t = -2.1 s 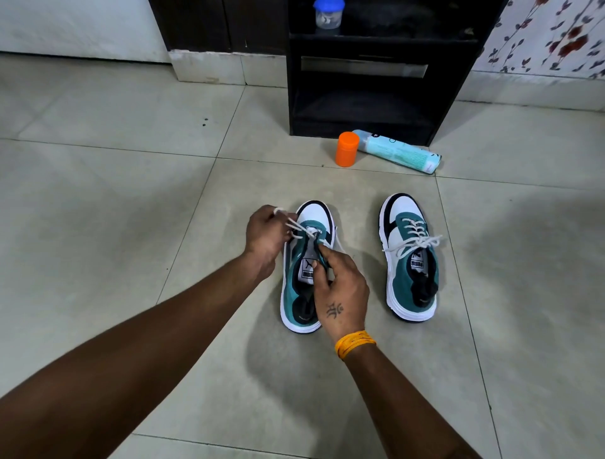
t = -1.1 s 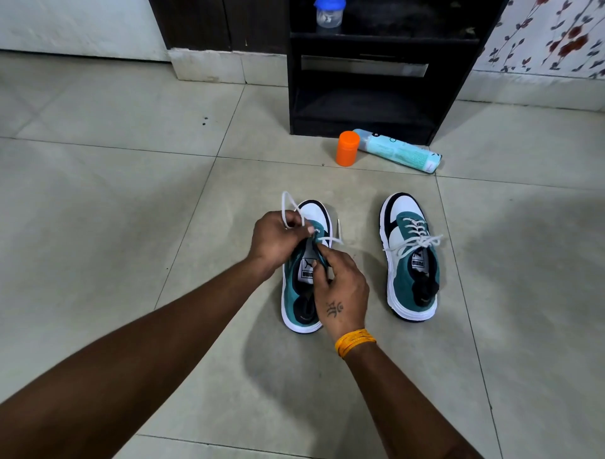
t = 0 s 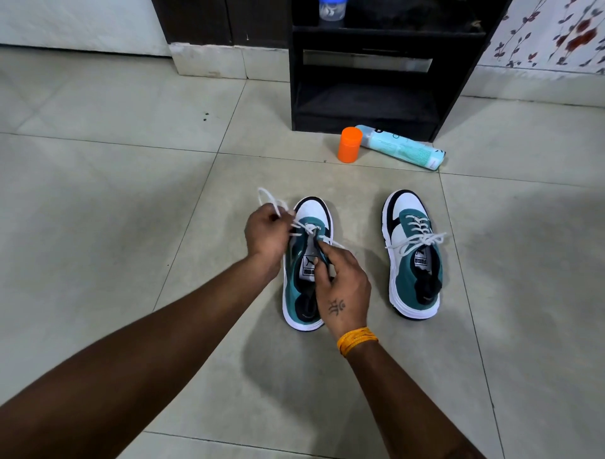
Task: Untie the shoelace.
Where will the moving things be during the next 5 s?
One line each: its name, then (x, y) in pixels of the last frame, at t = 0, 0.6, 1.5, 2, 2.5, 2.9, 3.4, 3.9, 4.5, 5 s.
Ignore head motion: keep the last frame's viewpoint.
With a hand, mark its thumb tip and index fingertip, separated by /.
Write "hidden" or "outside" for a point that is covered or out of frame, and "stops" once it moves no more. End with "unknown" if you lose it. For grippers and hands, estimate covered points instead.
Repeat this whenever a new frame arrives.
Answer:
white shoelace: (285, 216) (270, 226) (277, 227) (279, 226) (286, 227) (299, 227) (301, 228) (301, 228) (297, 228) (321, 229)
left hand: (286, 213)/(287, 217) (285, 227)/(270, 239) (287, 246)/(284, 257) stops
right hand: (322, 262)/(321, 241) (314, 256)/(318, 242) (325, 220)/(330, 217) (326, 223)/(324, 217) (342, 225)/(338, 212) (352, 220)/(355, 224) (351, 226)/(355, 221) (350, 225)/(351, 225) (337, 224)/(336, 214) (354, 223)/(357, 222)

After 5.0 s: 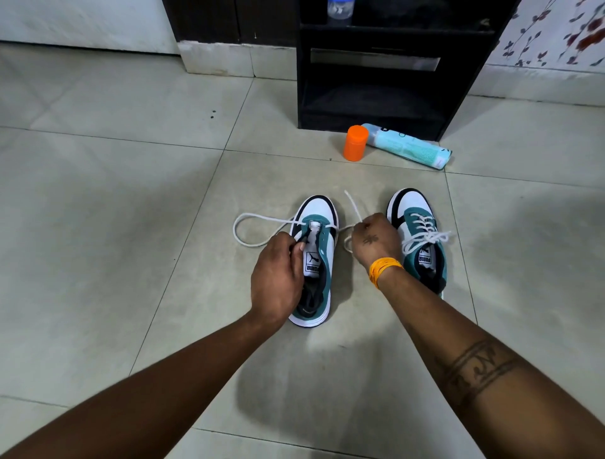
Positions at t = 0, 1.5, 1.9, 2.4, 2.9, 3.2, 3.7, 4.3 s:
white shoelace: (326, 226) (346, 237) (340, 234) (341, 235) (347, 234) (348, 218) (349, 218) (353, 234)
left hand: (295, 242)/(291, 254) (293, 243)/(291, 253) (294, 243)/(290, 254) (294, 243)/(290, 253) (294, 243)/(291, 253) (295, 242)/(291, 254) (294, 242)/(291, 254) (312, 229)/(301, 233)
right hand: (359, 221)/(362, 219) (357, 250)/(358, 246) (352, 243)/(352, 238) (351, 242)/(353, 238) (354, 243)/(355, 239) (339, 232)/(342, 225) (338, 232)/(338, 223) (345, 248)/(370, 234)

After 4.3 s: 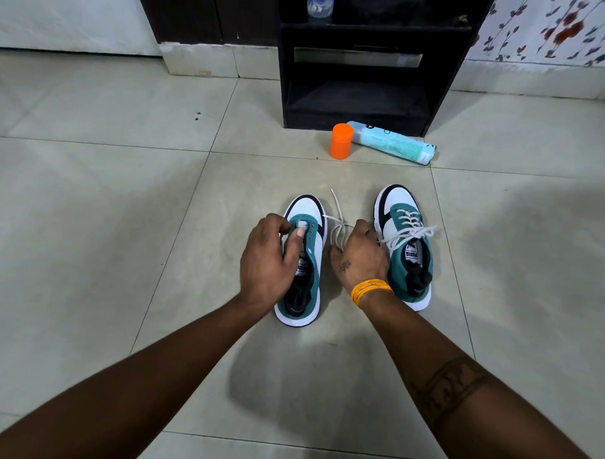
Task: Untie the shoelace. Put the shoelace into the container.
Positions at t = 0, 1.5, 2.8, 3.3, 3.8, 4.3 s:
white shoelace: (340, 232) (356, 224) (503, 226) (505, 231) (487, 251) (483, 269)
left hand: (297, 229)/(287, 233) (363, 161)/(381, 181) (524, 170)/(519, 203) (519, 203)/(513, 232) (490, 204)/(498, 222) (470, 212)/(494, 249)
right hand: (333, 246)/(357, 232) (365, 200)/(377, 216) (529, 225)/(526, 225) (541, 237)/(544, 239) (524, 252)/(527, 250) (508, 276)/(515, 283)

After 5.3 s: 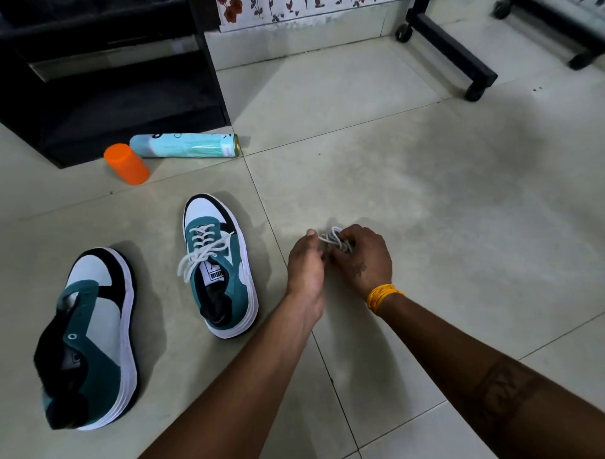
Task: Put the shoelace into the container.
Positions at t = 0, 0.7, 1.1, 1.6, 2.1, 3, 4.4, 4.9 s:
white shoelace: (203, 250) (203, 250) (218, 242) (212, 244) (211, 249) (220, 252) (218, 266) (219, 266)
teal and white sneaker: (218, 267) (218, 267) (218, 267) (218, 267) (218, 267) (218, 267) (224, 295) (223, 296)
left hand: (314, 235)/(331, 238) (298, 238)/(305, 236) (194, 259)/(200, 246) (158, 269)/(166, 264) (175, 268)/(185, 264) (204, 275)/(207, 267) (197, 271)/(204, 267) (201, 276)/(214, 263)
right hand: (330, 248)/(337, 242) (331, 244)/(325, 237) (239, 252)/(228, 246) (251, 239)/(255, 238) (227, 253)/(233, 248) (230, 269)/(222, 260) (227, 275)/(219, 267) (226, 276)/(219, 264)

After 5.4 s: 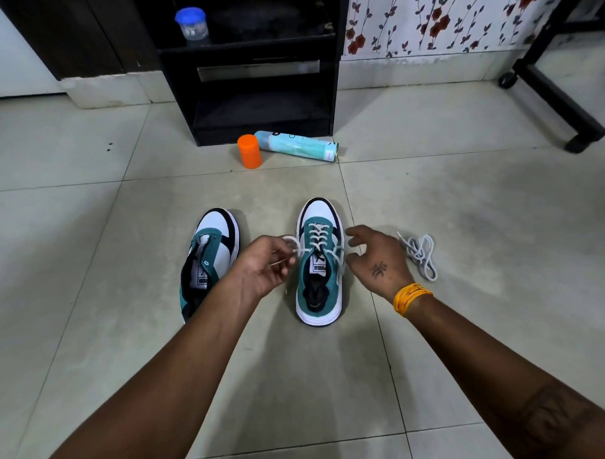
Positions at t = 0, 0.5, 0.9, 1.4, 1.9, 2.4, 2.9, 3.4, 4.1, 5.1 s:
white shoelace: (317, 242) (318, 236) (320, 243) (324, 247) (315, 246) (320, 247) (317, 246) (318, 250) (330, 246) (333, 242)
left hand: (287, 258)/(293, 243) (305, 246)/(303, 253) (294, 258)/(288, 273) (306, 264)/(301, 258) (287, 236)/(290, 239) (300, 240)/(304, 239) (291, 248)/(298, 236) (283, 240)/(277, 234) (306, 263)/(302, 265) (304, 264)/(300, 266)
right hand: (348, 253)/(343, 234) (319, 260)/(340, 260) (342, 259)/(351, 262) (340, 265)/(352, 272) (341, 264)/(352, 273) (339, 265)/(351, 274) (338, 265)/(351, 275) (336, 265)/(349, 274) (361, 242)/(357, 240) (370, 244)/(370, 242)

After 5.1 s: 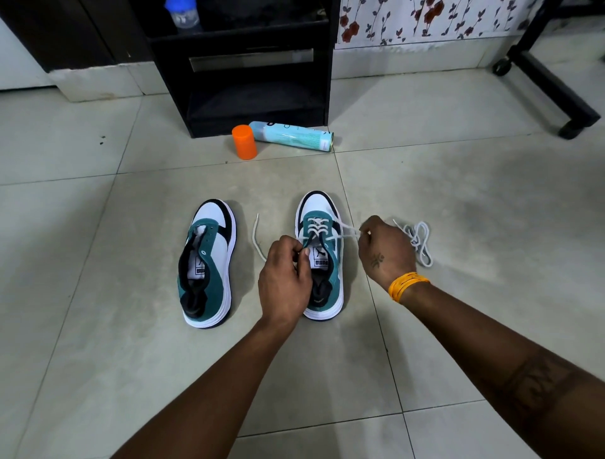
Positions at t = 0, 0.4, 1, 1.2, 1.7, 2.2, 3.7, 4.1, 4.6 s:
white shoelace: (329, 230) (321, 228) (321, 228) (321, 230) (330, 230) (328, 229) (329, 230) (328, 230) (315, 228)
left hand: (301, 251)/(297, 254) (305, 251)/(298, 252) (301, 252)/(301, 255) (306, 244)/(306, 235) (309, 235)/(317, 227) (311, 233)/(319, 222) (307, 226)/(304, 225) (312, 227)/(313, 222) (296, 229)/(299, 230)
right hand: (366, 231)/(366, 229) (321, 249)/(333, 244) (348, 250)/(358, 257) (340, 248)/(349, 255) (336, 254)/(344, 258) (335, 254)/(345, 259) (336, 253)/(346, 259) (337, 253)/(347, 258) (327, 254)/(343, 257)

